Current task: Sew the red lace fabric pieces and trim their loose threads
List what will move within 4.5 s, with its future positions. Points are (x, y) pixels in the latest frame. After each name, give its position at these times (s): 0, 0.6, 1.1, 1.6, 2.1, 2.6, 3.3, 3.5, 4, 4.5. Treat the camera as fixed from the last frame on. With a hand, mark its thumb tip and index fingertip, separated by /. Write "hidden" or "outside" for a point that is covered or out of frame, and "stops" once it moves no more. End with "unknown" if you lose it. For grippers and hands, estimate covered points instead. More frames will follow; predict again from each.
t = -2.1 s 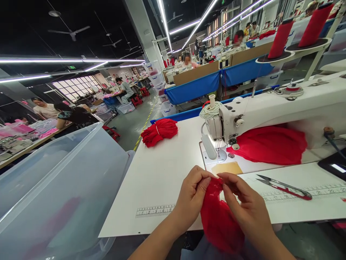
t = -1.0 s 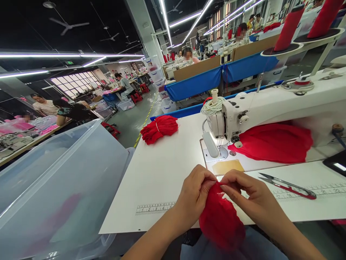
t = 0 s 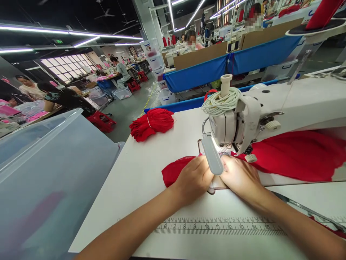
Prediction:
small red lace fabric piece: (181, 169) (185, 162) (187, 153) (190, 150) stops
left hand: (212, 173)/(217, 175) (213, 176)/(218, 172) (211, 168)/(216, 169) (212, 168)/(217, 166) (212, 165)/(217, 166) (213, 170)/(219, 161) stops
right hand: (223, 166)/(224, 172) (237, 173)/(225, 175) (240, 179)/(219, 171) (241, 177)/(222, 170) (242, 174)/(225, 170) (242, 176)/(225, 171) (240, 175)/(224, 172) (240, 174)/(225, 173) (238, 173)/(224, 172) (238, 172)/(223, 171)

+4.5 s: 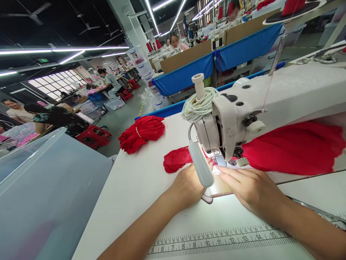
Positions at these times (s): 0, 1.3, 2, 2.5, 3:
small red lace fabric piece: (180, 157) (180, 157) (179, 158) (175, 163) (167, 211)
red and black thread snips: (316, 212) (316, 212) (316, 212) (316, 212) (315, 221)
left hand: (211, 179)/(214, 165) (213, 180)/(211, 172) (214, 178)/(210, 168) (220, 189)/(205, 173) (182, 179)/(186, 175)
right hand: (234, 177)/(219, 177) (235, 178)/(220, 179) (234, 184)/(216, 183) (234, 199)/(218, 199) (307, 214)/(301, 200)

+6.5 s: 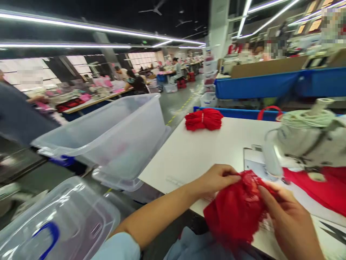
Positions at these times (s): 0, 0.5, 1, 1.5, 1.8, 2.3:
small red lace fabric piece: (238, 208) (247, 216) (269, 221) (255, 230) (250, 223) (272, 201)
left hand: (245, 179)/(244, 183) (252, 186)/(252, 191) (257, 203)/(266, 194) (258, 210)/(261, 201) (255, 209)/(262, 209) (272, 202)/(269, 196)
right hand: (264, 193)/(262, 186) (265, 191)/(258, 187) (274, 194)/(270, 192) (269, 206)/(263, 202) (261, 212)/(258, 208) (275, 210)/(280, 202)

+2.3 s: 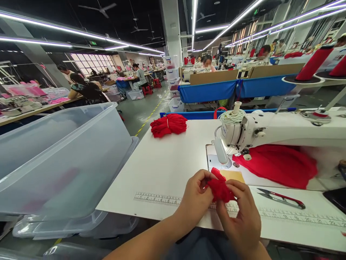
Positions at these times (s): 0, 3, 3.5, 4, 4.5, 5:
small red lace fabric piece: (220, 188) hidden hidden (250, 200) (236, 201) (235, 204)

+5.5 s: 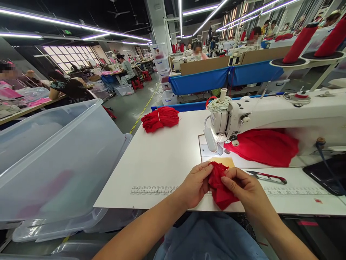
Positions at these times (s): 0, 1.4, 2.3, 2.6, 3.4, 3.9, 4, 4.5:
small red lace fabric piece: (221, 185) (224, 185) (223, 184) (220, 166) (212, 162) (215, 159) (215, 158) (216, 153)
left hand: (217, 164)/(216, 172) (223, 181)/(219, 181) (226, 185)/(219, 182) (212, 172)/(213, 178) (203, 161)/(204, 165) (206, 159)/(208, 164) (209, 156)/(209, 162) (212, 149)/(212, 154)
right hand: (221, 175)/(225, 184) (224, 174)/(221, 177) (220, 173)/(217, 176) (220, 174)/(217, 174) (222, 163)/(214, 165) (226, 160)/(216, 161) (228, 159)/(217, 160) (227, 155)/(220, 158)

